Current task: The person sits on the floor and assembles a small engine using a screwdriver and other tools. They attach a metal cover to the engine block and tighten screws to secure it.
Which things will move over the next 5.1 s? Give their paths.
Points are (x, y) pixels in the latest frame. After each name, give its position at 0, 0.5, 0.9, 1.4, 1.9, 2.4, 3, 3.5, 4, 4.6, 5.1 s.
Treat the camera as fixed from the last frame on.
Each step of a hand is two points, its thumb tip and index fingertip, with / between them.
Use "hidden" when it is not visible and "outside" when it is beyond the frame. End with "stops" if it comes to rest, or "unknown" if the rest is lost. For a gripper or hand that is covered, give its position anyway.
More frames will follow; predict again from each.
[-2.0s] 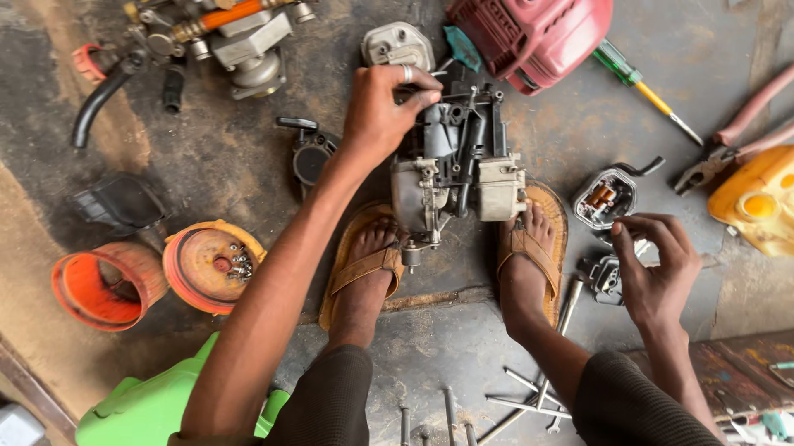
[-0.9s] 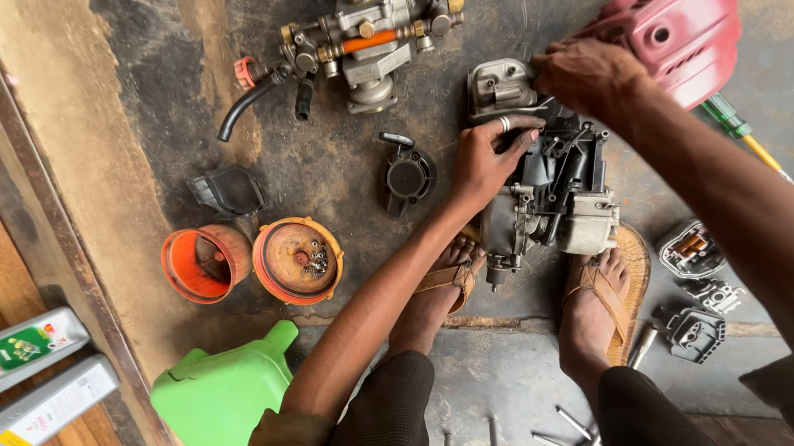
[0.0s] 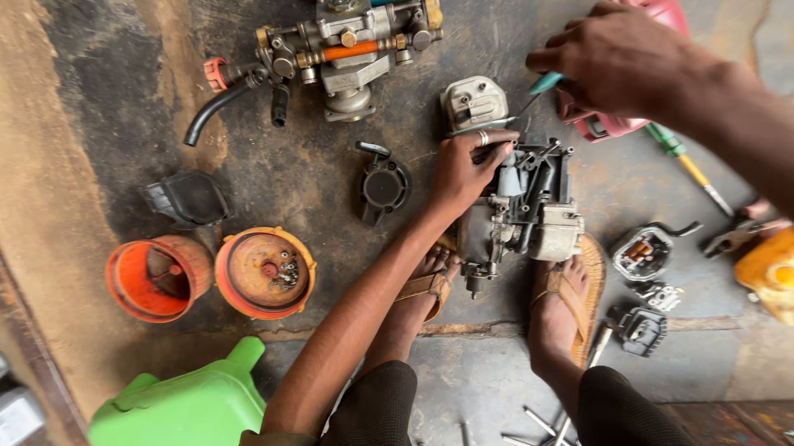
teal T-handle screwdriver: (541, 87) (550, 101) (562, 93) (558, 98) (536, 121) (564, 111) (555, 124) (574, 121) (567, 112) (563, 111) (550, 111)
right hand: (556, 93)/(527, 66) (559, 116)/(537, 78) (577, 110)/(550, 77) (557, 123)/(530, 77) (537, 104)/(529, 91) (538, 121)/(542, 97) (553, 106)/(533, 84) (575, 80)/(564, 72) (560, 100)/(549, 81) (552, 120)/(548, 91) (551, 115)/(541, 89)

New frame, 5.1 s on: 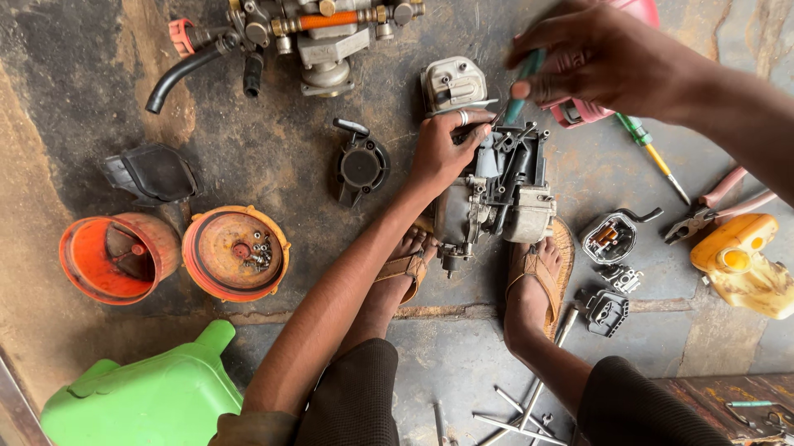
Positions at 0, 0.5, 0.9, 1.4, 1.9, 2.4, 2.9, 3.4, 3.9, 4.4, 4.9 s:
left hand: (488, 128)/(491, 114) (488, 128)/(491, 114) (488, 129)/(490, 114) (485, 129)/(490, 108) (467, 126)/(481, 101) (457, 137)/(479, 101) (456, 137)/(480, 90) (461, 137)/(480, 95) (464, 137)/(478, 99) stops
right hand: (524, 84)/(515, 58) (515, 105)/(505, 69) (529, 86)/(532, 68) (518, 74)/(515, 55) (520, 61)/(520, 55) (516, 81)/(510, 54) (513, 88)/(505, 56) (505, 86)/(498, 63) (526, 93)/(497, 47) (507, 66)/(493, 53) (511, 59)/(497, 51)

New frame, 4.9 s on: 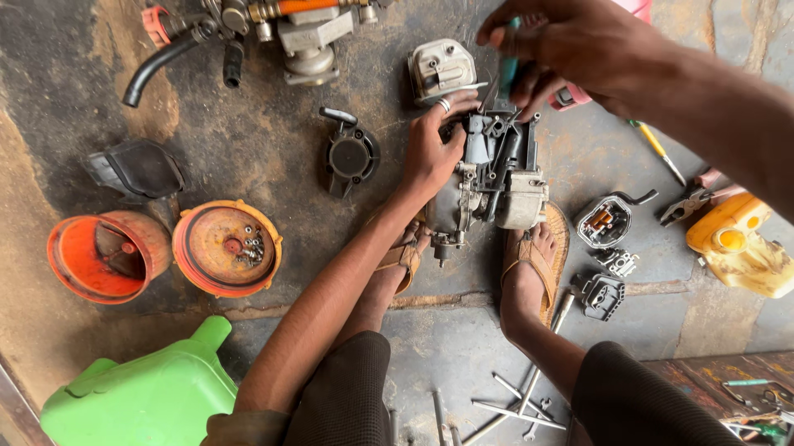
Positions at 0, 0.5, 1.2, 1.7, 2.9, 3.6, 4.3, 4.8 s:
teal T-handle screwdriver: (506, 64) (513, 75) (514, 74) (510, 79) (529, 45) (525, 36) stops
left hand: (459, 129)/(473, 94) (459, 129)/(472, 95) (458, 130)/(471, 96) (460, 130)/(472, 97) (461, 121)/(473, 86) (461, 114)/(475, 78) (466, 111)/(480, 84) (465, 107)/(475, 80)
right hand: (506, 47)/(492, 39) (495, 36)/(489, 20) (506, 32)/(497, 11) (506, 48)/(512, 37) (506, 81)/(513, 34) (504, 73)/(514, 31) (522, 64)/(504, 10) (517, 24)/outside

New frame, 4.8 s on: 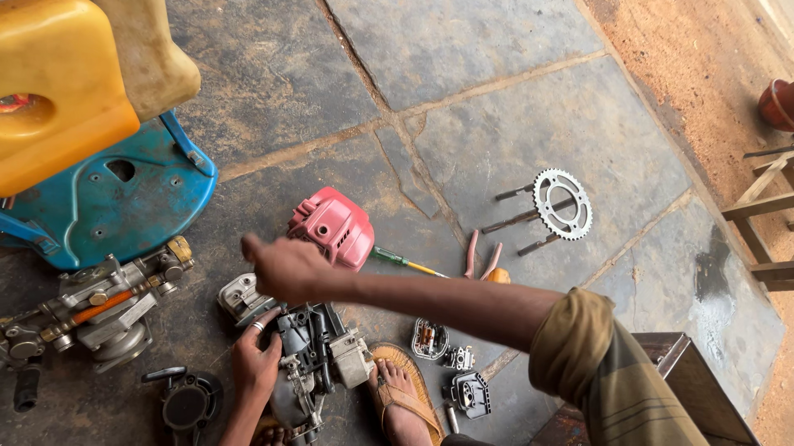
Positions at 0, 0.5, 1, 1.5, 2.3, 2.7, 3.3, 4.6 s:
teal T-handle screwdriver: (270, 283) (270, 284) (276, 282) (271, 284) (264, 288) (264, 282) (263, 272) (278, 318)
left hand: (278, 333)/(275, 311) (280, 335)/(278, 312) (281, 336)/(280, 312) (281, 336)/(279, 312) (278, 334)/(276, 310) (281, 325)/(271, 305) (279, 328)/(277, 304) (308, 354)/(289, 319)
right hand: (264, 277)/(254, 264) (272, 309)/(260, 280) (275, 299)/(258, 281) (255, 296)/(268, 276) (265, 305)/(251, 281) (259, 281)/(241, 254) (273, 299)/(223, 273) (279, 300)/(297, 294)

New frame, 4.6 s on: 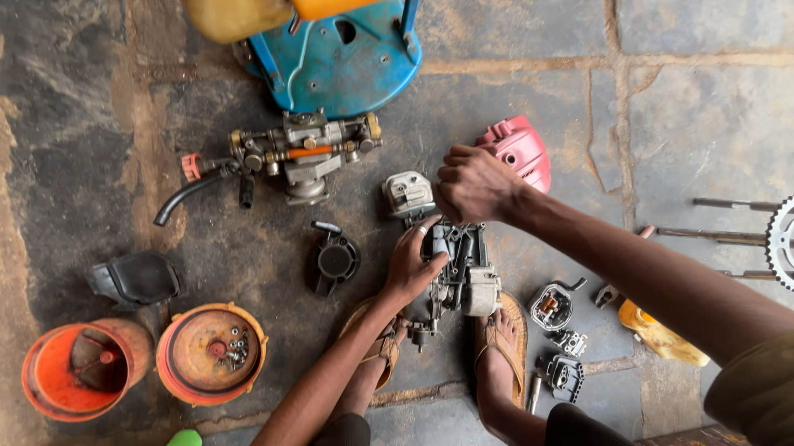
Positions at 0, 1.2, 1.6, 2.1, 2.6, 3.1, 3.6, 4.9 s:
teal T-handle screwdriver: (437, 211) hidden (452, 199) (472, 257) (468, 257) (470, 250) (472, 250) (466, 218)
left hand: (443, 254)/(436, 215) (445, 247)/(435, 219) (441, 224)/(441, 216) (459, 269)/(456, 261) (453, 268)/(452, 257) (465, 267)/(460, 253) (459, 255)/(461, 254) (441, 240)/(442, 235)
right hand: (444, 194)/(464, 197) (464, 201)/(472, 208) (451, 185)/(464, 185) (486, 246)/(464, 240) (477, 252)/(464, 239) (452, 243)/(451, 239) (499, 254)/(434, 235) (483, 244)/(449, 217)

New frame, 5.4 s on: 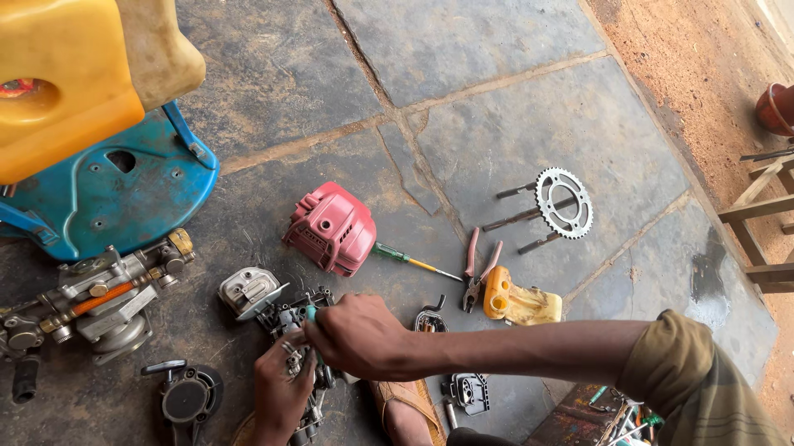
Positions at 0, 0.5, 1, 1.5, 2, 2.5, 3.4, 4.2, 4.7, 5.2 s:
teal T-handle screwdriver: (310, 316) (312, 343) (308, 329) (304, 316) (309, 339) (315, 343) (314, 350) (329, 362) (322, 359) (307, 363)
left hand: (315, 348)/(313, 332) (309, 357)/(304, 337) (311, 356)/(301, 328) (316, 344)/(312, 339) (326, 351)/(314, 345) (330, 359)/(328, 349) stops
right hand: (305, 331)/(339, 342) (327, 348)/(288, 348) (326, 346)/(302, 349) (310, 335)/(348, 336) (330, 346)/(326, 336) (339, 359)/(352, 340) (347, 346)/(311, 342) (361, 338)/(313, 353) (361, 337)/(300, 356) (334, 350)/(311, 341)

